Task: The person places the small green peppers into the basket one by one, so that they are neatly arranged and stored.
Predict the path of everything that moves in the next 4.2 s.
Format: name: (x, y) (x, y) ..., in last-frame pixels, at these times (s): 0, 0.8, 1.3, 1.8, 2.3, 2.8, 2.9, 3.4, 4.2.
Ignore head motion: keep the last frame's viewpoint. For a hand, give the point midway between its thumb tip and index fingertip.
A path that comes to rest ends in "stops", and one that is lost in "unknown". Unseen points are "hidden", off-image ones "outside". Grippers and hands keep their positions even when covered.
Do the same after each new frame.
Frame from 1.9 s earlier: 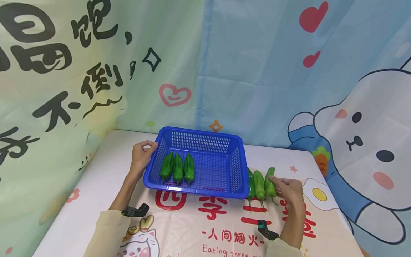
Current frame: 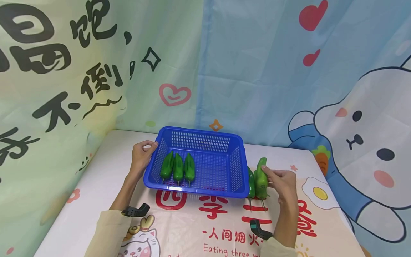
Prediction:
slender light green pepper: (261, 173) (255, 169) (251, 168) (244, 166) (237, 165) (231, 163) (230, 163) (225, 164) (217, 165)
right hand: (268, 168) (262, 163) (258, 162) (250, 161) (243, 159) (238, 158) (237, 158) (231, 159) (223, 161)

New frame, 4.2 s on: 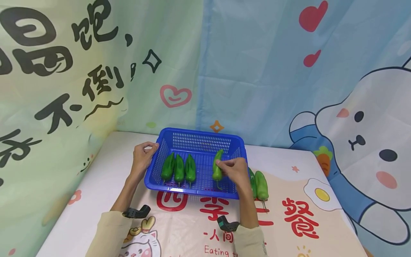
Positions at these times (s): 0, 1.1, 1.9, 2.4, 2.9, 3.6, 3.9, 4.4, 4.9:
slender light green pepper: (218, 166) (209, 170) (202, 170) (200, 171) stops
right hand: (224, 162) (214, 167) (208, 165) (206, 164) (204, 166) (208, 165) (211, 165) (216, 168) (222, 164)

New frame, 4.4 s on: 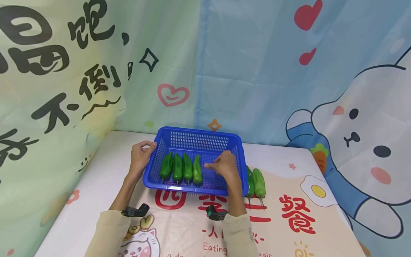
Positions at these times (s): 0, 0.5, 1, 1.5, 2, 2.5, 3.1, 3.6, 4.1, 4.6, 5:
right hand: (214, 166) (219, 162) (227, 160) (238, 159) (249, 161) (260, 166) (271, 173) (270, 180) (267, 180) (264, 179) (264, 179)

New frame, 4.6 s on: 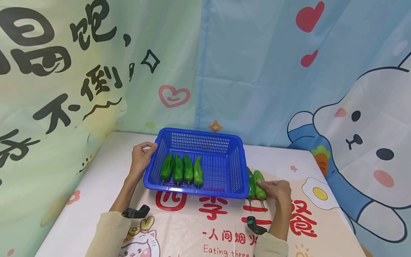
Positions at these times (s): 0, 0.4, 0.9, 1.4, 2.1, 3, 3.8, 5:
plump light green pepper: (259, 185) (259, 185) (259, 185) (260, 185) (261, 185) (262, 183) (263, 180) (258, 174)
right hand: (266, 181) (265, 181) (265, 181) (265, 181) (267, 181) (268, 178) (269, 176) (265, 169)

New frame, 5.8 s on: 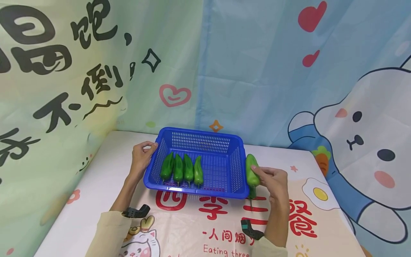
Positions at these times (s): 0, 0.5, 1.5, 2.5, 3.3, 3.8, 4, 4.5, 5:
plump light green pepper: (252, 171) (247, 170) (234, 165) (222, 163) (215, 166) (212, 169) (211, 169) (209, 171) (208, 171)
right hand: (259, 166) (254, 165) (241, 160) (229, 159) (222, 163) (220, 167) (219, 165) stops

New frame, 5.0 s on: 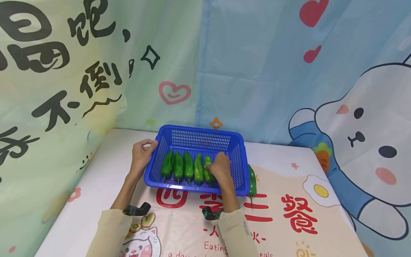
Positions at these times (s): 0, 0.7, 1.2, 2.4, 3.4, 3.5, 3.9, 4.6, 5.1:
right hand: (216, 161) (221, 159) (227, 162) (257, 160) (260, 178) stops

